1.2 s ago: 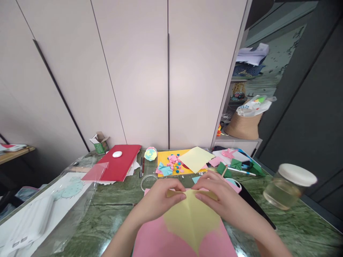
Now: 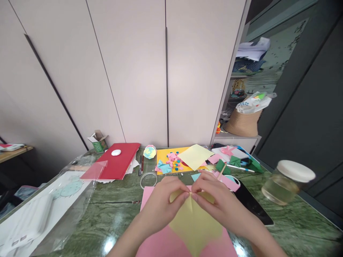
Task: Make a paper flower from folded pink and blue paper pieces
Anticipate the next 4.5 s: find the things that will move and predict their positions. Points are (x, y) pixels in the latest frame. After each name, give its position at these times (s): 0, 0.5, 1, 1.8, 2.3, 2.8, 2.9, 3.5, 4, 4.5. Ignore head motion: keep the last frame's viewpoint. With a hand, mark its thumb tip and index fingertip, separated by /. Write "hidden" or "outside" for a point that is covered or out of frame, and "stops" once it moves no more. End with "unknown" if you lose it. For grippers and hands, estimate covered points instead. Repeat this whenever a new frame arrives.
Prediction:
pale yellow paper half: (181, 221) (183, 223) (174, 221) (172, 189) (171, 192) (171, 193) (171, 192) (173, 178) (168, 165) (163, 162)
pale yellow paper half: (206, 221) (210, 225) (209, 221) (206, 188) (208, 192) (208, 192) (208, 191) (206, 182) (203, 163) (207, 165)
left hand: (187, 193)/(190, 198) (188, 194)/(189, 195) (177, 185)/(176, 193) (161, 170)/(164, 167) (159, 168)/(162, 166) (160, 168)/(162, 166) (160, 168)/(162, 165) (162, 170)/(163, 155) (164, 170)/(164, 154) (159, 168)/(157, 151)
right hand: (195, 193)/(196, 200) (193, 191)/(195, 194) (200, 183)/(200, 188) (214, 166)/(213, 169) (215, 166)/(216, 169) (215, 166)/(215, 168) (215, 166)/(215, 168) (215, 161)/(213, 160) (213, 161)/(209, 153) (219, 159)/(216, 152)

